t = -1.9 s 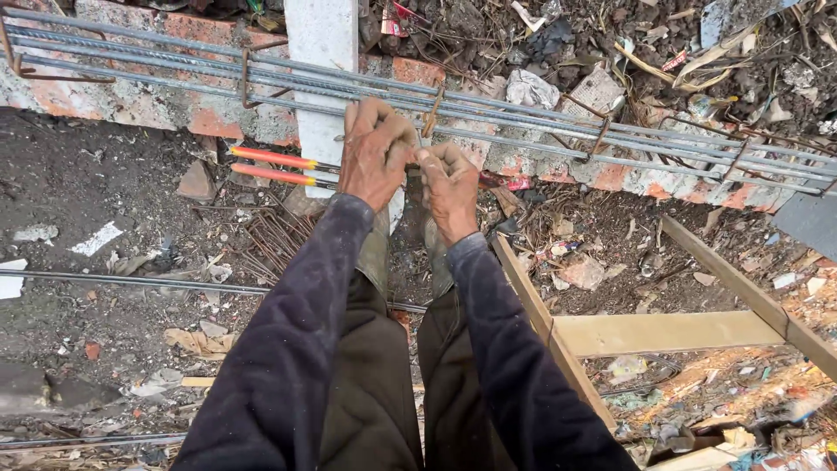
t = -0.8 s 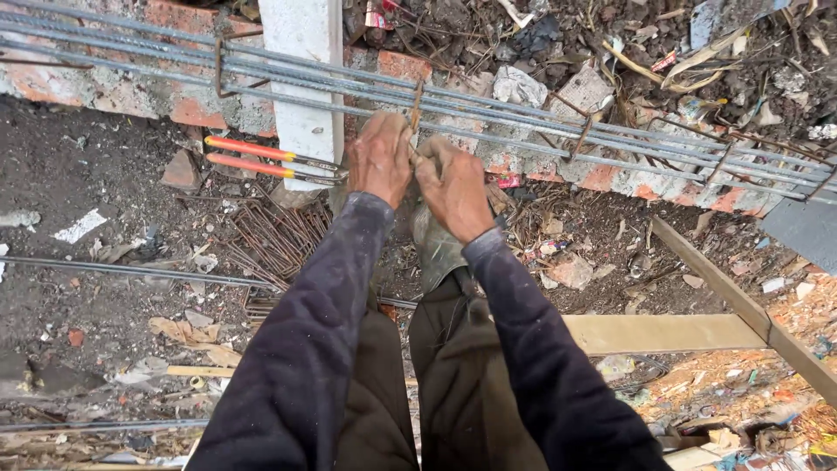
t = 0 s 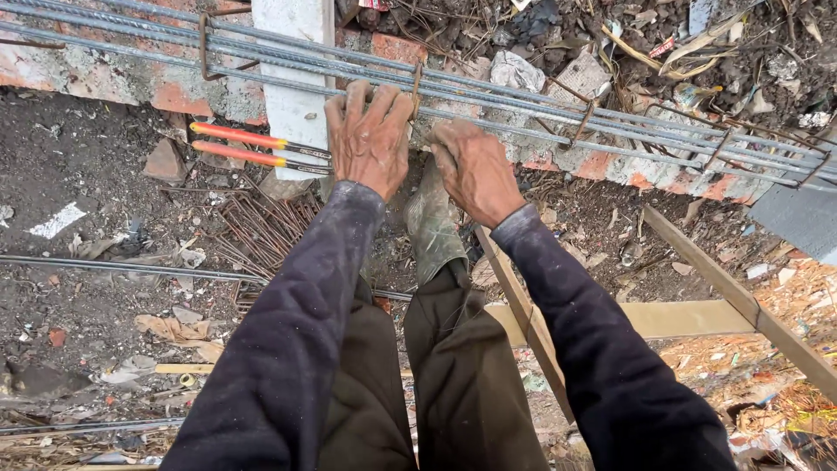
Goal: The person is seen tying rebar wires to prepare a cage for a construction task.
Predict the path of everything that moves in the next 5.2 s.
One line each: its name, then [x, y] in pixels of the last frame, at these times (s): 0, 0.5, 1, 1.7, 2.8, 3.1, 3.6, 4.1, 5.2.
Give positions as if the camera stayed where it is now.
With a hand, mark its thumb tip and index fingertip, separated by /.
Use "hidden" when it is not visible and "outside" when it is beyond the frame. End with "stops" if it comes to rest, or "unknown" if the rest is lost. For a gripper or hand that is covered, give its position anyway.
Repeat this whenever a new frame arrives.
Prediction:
thin tie wire: [421, 144] [423, 129] [429, 115] [447, 115] [411, 174] [404, 171] [435, 293] hidden hidden
left hand: [402, 127]/[406, 106] [406, 130]/[411, 110] [398, 118]/[413, 94] [399, 126]/[441, 101] [394, 130]/[426, 109] [403, 127]/[424, 89] [395, 120]/[404, 97] [405, 114]/[398, 119] [408, 136]/[405, 125]
right hand: [437, 149]/[437, 139] [439, 138]/[439, 133] [444, 134]/[447, 133] [449, 104]/[472, 112] [412, 199]/[420, 182] [405, 184]/[398, 190] [403, 142]/[398, 137] [419, 131]/[418, 125] [411, 160]/[408, 148]

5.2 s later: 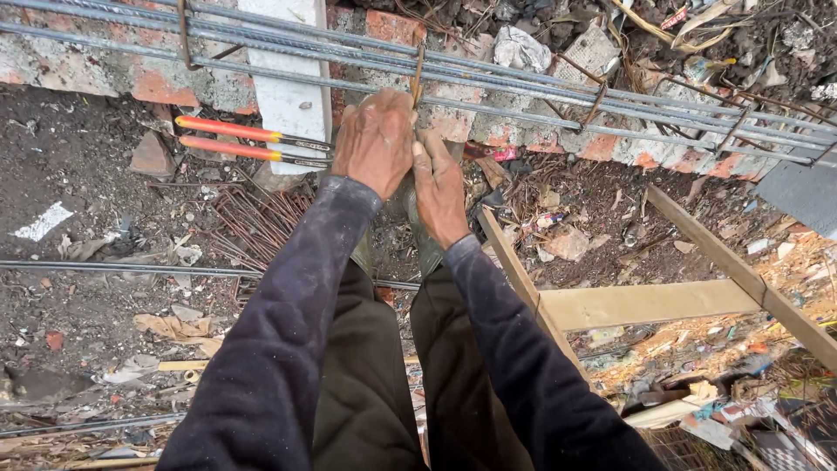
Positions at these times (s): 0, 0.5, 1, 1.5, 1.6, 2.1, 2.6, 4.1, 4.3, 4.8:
pincer pliers with orange and yellow handles: [267, 145] [267, 145] [258, 142] [320, 234] [345, 247] [447, 221] [415, 198] [413, 196] [433, 195] [468, 162]
thin tie wire: hidden hidden hidden hidden [412, 333] [405, 315] [408, 310] hidden hidden hidden
left hand: [411, 123]/[407, 110] [387, 132]/[388, 127] [226, 172]/[223, 133] [298, 235]/[299, 211] [331, 253]/[347, 229] [367, 117]/[368, 127] [412, 103]/[418, 76] [424, 100]/[407, 96] [422, 99]/[408, 96] [408, 100]/[410, 86]
right hand: [415, 149]/[410, 136] [388, 163]/[396, 161] [315, 178]/[300, 123] [356, 230]/[345, 225] [390, 230]/[376, 229] [437, 223]/[453, 184] [408, 213]/[416, 176] [387, 204]/[408, 196] [413, 201]/[443, 187] [456, 171]/[471, 136]

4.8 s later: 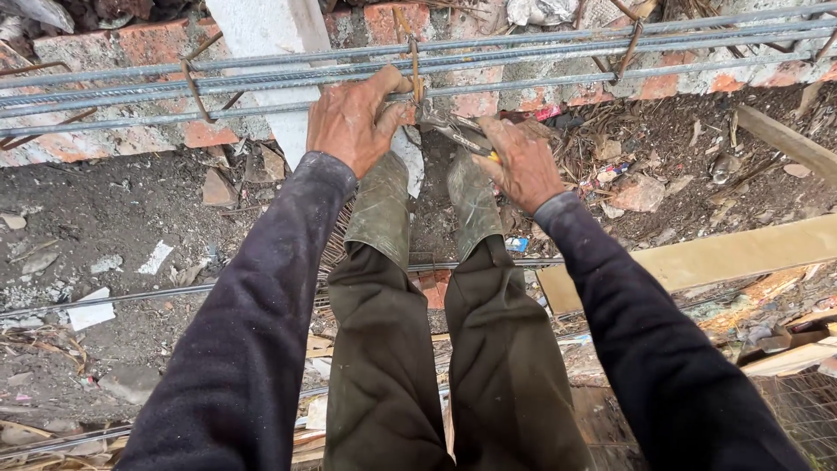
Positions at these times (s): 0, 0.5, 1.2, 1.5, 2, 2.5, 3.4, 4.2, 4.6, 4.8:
pincer pliers with orange and yellow handles: [484, 150] [436, 200] [446, 207] [430, 168] [438, 159] [432, 201] [446, 188] [443, 193] [442, 188] [437, 197]
thin tie wire: hidden [462, 249] hidden hidden hidden hidden [486, 290] [482, 296] [463, 271] [474, 289]
left hand: [402, 109]/[402, 94] [400, 118]/[403, 95] [438, 117]/[427, 123] [393, 116]/[403, 85] [425, 34]/[416, 15] [413, 30]/[398, 20] [418, 29]/[400, 29] [415, 33]/[400, 21] [415, 34]/[395, 37] [416, 33]/[401, 33]
right hand: [473, 161]/[484, 120] [461, 176]/[423, 220] [445, 215]/[451, 200] [421, 165]/[432, 163] [437, 160]/[442, 155] [440, 212]/[430, 249] [462, 196]/[447, 212] [467, 195]/[442, 235] [452, 190]/[446, 209] [423, 222]/[433, 220]

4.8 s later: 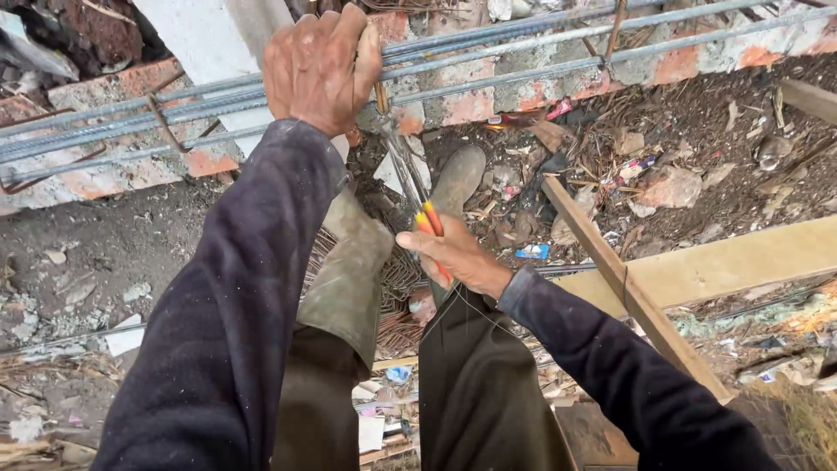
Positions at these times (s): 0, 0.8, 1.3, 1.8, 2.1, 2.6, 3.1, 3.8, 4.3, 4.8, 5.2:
pincer pliers with orange and yellow handles: [420, 207] [413, 204] [439, 181] [421, 190] [408, 198] [417, 200] [422, 200] [446, 189] [417, 210] [403, 209] [419, 207]
thin tie wire: [468, 304] [440, 304] [446, 310] [453, 316] [448, 315] [440, 313] hidden hidden hidden hidden hidden
left hand: [362, 32]/[350, 35] [354, 30]/[337, 35] [361, 44]/[342, 36] [366, 21]/[343, 31] [357, 27]/[335, 29] [366, 26]/[344, 39] [360, 28]/[337, 43] [254, 224]/[258, 213] [316, 228]/[328, 215] [305, 236]/[319, 224] [310, 234]/[324, 222]
right hand: [405, 235]/[420, 231] [441, 195]/[418, 250] [439, 218]/[469, 186] [439, 204]/[416, 234] [395, 227]/[419, 214] [437, 209]/[419, 243] [408, 222]/[437, 202] [430, 204]/[457, 176] [395, 241]/[422, 209] [438, 208]/[383, 231] [431, 207]/[417, 238]

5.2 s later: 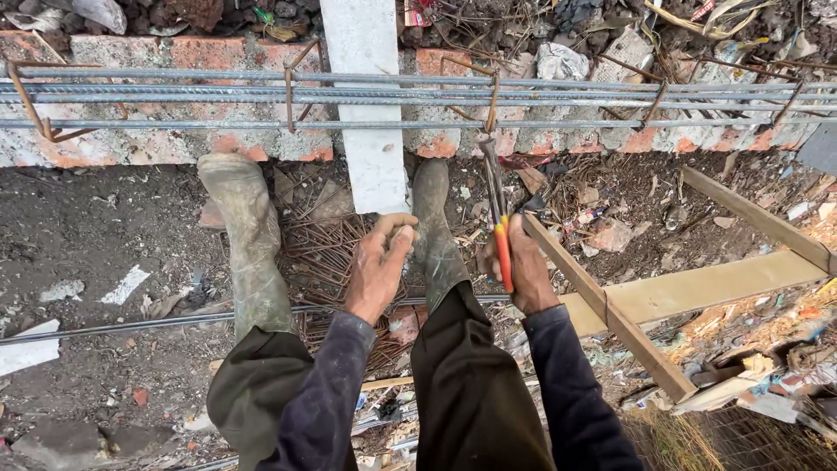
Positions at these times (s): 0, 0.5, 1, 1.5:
pincer pliers with orange and yellow handles: [501, 220] [447, 238] [358, 257] [352, 277]
left hand: [409, 229]/[414, 221] [411, 223]/[423, 212] [278, 205]/[324, 226] [343, 223]/[362, 250]
right hand: [516, 221]/[490, 247] [445, 278]/[450, 258] [403, 342]/[395, 358] [375, 243]/[390, 205]

